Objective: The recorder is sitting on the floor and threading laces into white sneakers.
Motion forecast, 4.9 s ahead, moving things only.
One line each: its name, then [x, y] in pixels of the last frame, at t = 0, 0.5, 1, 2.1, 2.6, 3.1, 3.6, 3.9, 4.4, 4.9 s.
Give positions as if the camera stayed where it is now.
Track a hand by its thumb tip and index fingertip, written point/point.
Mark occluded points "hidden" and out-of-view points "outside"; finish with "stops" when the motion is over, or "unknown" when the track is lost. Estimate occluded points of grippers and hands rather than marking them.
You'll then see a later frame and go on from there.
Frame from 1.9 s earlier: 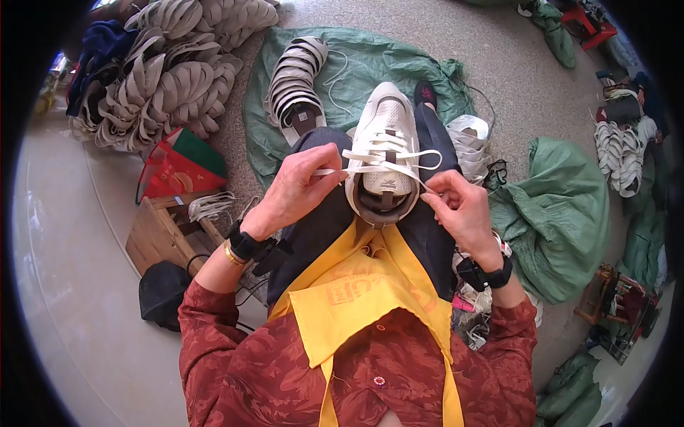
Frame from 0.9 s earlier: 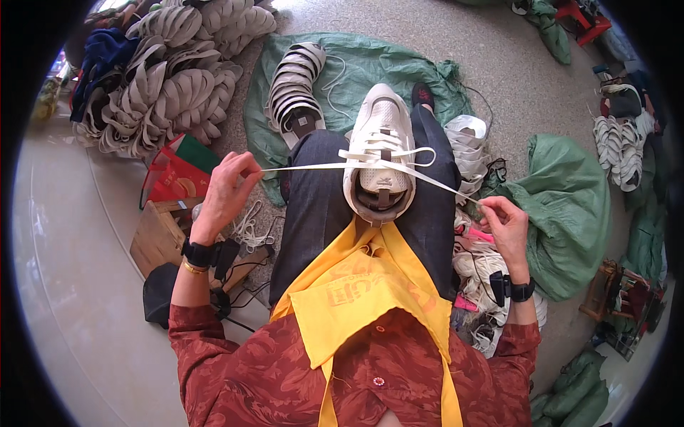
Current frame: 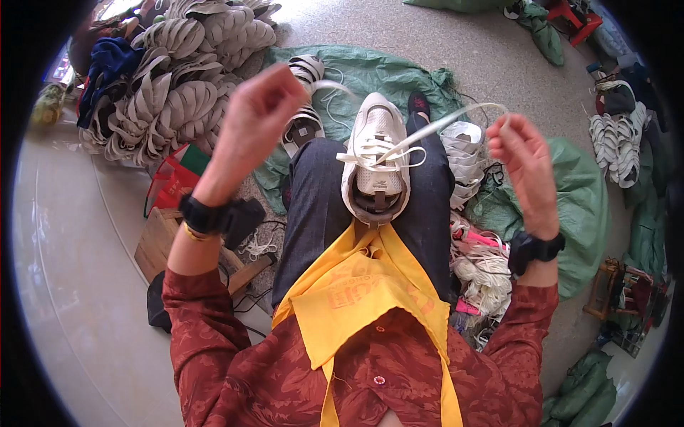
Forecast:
left hand: [308, 105]/[302, 109] [345, 184]/[336, 183] [343, 176]/[335, 175] [352, 168]/[347, 166] [347, 174]/[340, 174] [350, 172]/[342, 169] [350, 173]/[345, 170] [353, 172]/[350, 168] [348, 173]/[344, 168] [357, 182]/[349, 172]
right hand: [496, 134]/[489, 133] [421, 175]/[423, 172] [419, 178]/[422, 176] [425, 186]/[426, 185] [427, 186]/[429, 187] [427, 186]/[428, 185] [425, 190]/[431, 189] [411, 189]/[419, 179] [415, 187]/[413, 173] [405, 192]/[400, 185]

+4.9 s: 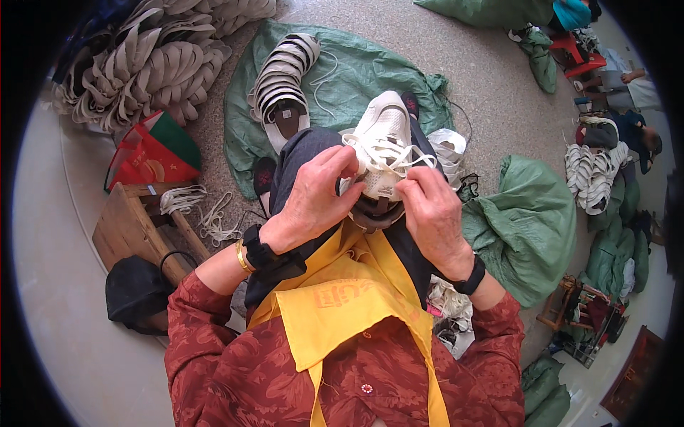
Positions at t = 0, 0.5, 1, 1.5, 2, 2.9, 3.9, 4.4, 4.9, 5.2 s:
white shoelace: [385, 158] [389, 155] [387, 159] [387, 160] [387, 165] [385, 175] stops
left hand: [358, 181]/[352, 170] [354, 177]/[346, 168] [356, 175]/[344, 167] [354, 171]/[341, 152] [352, 159]/[342, 148] [342, 182]/[343, 178] [349, 165]/[352, 155] [352, 156]/[349, 152] [355, 155]/[350, 151] [347, 151]/[344, 146]
right hand: [405, 198]/[403, 191] [373, 189]/[377, 181] [393, 212]/[397, 213] [415, 195]/[418, 190] [424, 188]/[433, 172] [416, 207]/[423, 192] [421, 199]/[422, 190] [427, 193]/[426, 183] [438, 179]/[441, 166] [433, 194]/[435, 173]

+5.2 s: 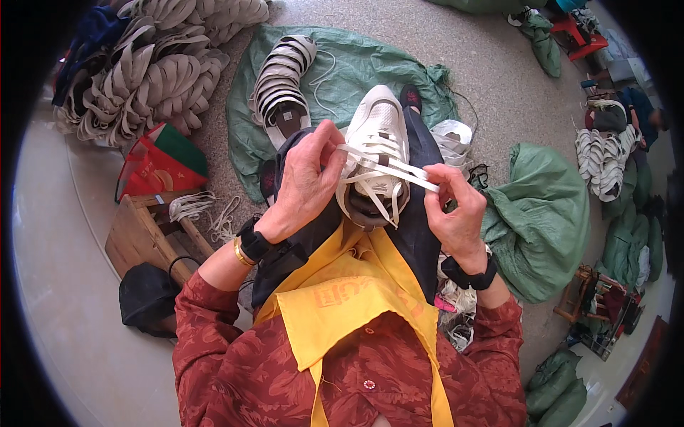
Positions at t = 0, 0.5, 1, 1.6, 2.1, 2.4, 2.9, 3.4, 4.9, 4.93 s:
white sneaker upper: [375, 154] [376, 154] [375, 154] [374, 154] [377, 152] [359, 152] [358, 144] [346, 113] [297, 1] [298, 9]
white sneaker upper: hidden hidden hidden hidden hidden hidden [372, 193] [378, 162] [509, 179] [518, 177]
white shoelace: [382, 168] [381, 166] [381, 165] [377, 165] [376, 151] [334, 145] [332, 126] [316, 91] outside outside
left hand: [341, 149]/[337, 145] [336, 146]/[334, 141] [340, 182]/[332, 167] [333, 178]/[320, 171] [362, 231]/[364, 213] [336, 200]/[325, 178] [331, 193]/[320, 168] [333, 167]/[302, 139] [251, 49]/[218, 24] [262, 58]/[227, 36]
right hand: [433, 188]/[433, 165] [433, 182]/[436, 164] [417, 197]/[423, 193] [402, 194]/[415, 189] [408, 178]/[419, 174] [415, 186]/[422, 182] [397, 206]/[393, 195] [396, 208]/[391, 200] [548, 230]/[539, 216] [554, 230]/[545, 216]

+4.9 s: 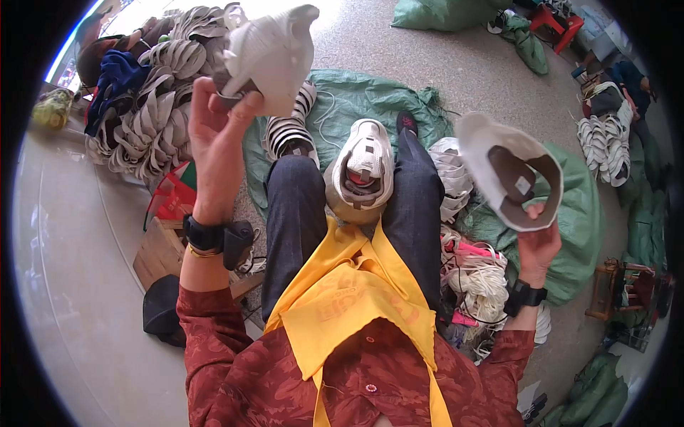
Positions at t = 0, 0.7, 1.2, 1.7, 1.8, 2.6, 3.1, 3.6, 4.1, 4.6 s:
white sneaker upper: [268, 61] [365, 163] hidden hidden hidden hidden hidden hidden hidden hidden
white sneaker upper: [508, 171] [468, 159] [371, 167] [370, 166] [367, 167] [364, 165] [363, 164] [364, 167] [364, 166] [358, 172]
white shoelace: [230, 51] [371, 154] hidden hidden hidden hidden hidden hidden hidden hidden
left hand: [250, 96]/[227, 84] [354, 214]/[372, 201] [346, 201]/[339, 190] [348, 190]/[343, 177] [342, 197]/[338, 185] [342, 184]/[340, 174] [353, 186]/[352, 175] [360, 207]/[359, 183] [340, 194]/[352, 185] [323, 197]/[333, 191]
right hand: [555, 214]/[542, 203] [490, 200]/[484, 186] [389, 229]/[393, 208] [371, 232]/[376, 216] [369, 234]/[373, 220] [380, 200]/[370, 177] [372, 208]/[364, 187] [390, 202]/[382, 180] [385, 199]/[382, 182] [433, 216]/[434, 208]

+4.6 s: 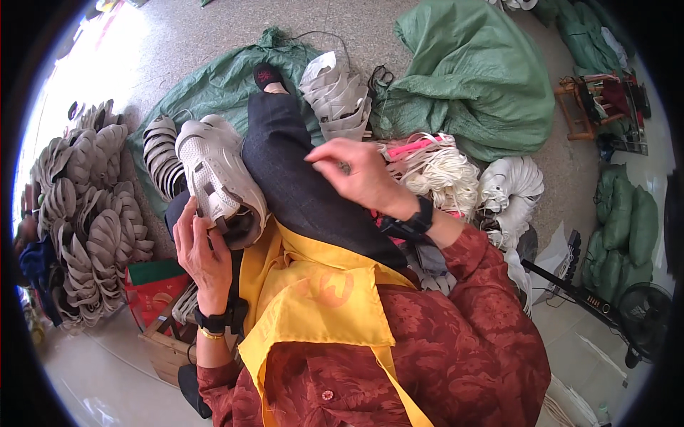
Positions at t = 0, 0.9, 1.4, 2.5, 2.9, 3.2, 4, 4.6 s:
white shoelace: hidden [383, 166] [398, 154] [280, 180] [294, 162] [293, 155] [232, 193] [223, 159]
left hand: [207, 232]/[208, 222] [205, 234]/[204, 226] [211, 235]/[204, 221] [206, 242]/[205, 242] [184, 235]/[186, 235] [206, 210]/[204, 213] [223, 189]/[212, 190] [215, 164]/[200, 169]
right hand: [317, 164]/[313, 156] [373, 168]/[376, 168] [398, 145]/[396, 147] [378, 111]/[371, 112] [424, 91]/[419, 94] [393, 86]/[391, 74] [237, 185]/[234, 183] [235, 155]/[240, 152]

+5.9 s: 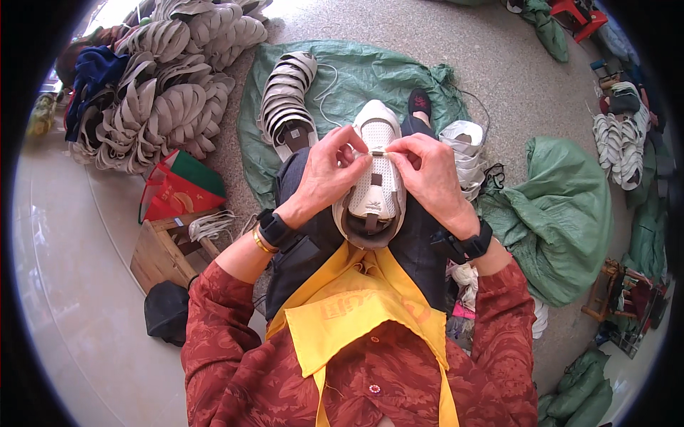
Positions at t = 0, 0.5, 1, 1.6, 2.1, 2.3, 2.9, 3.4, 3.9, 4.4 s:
left hand: [368, 158]/[361, 153] [367, 156]/[364, 150] [334, 137]/[330, 138] [315, 166]/[308, 160] [322, 155]/[318, 150] [318, 153]/[316, 151] [311, 159]/[307, 155] [260, 154]/[257, 153] [163, 158]/[162, 159] [122, 177]/[122, 178]
right hand: [393, 154]/[394, 151] [387, 155]/[390, 150] [405, 161]/[407, 153] [410, 165]/[407, 155] [407, 167]/[408, 159] [412, 167]/[413, 158] [421, 169]/[422, 160] [446, 171]/[443, 165] [511, 212]/[506, 206] [553, 233]/[550, 226]

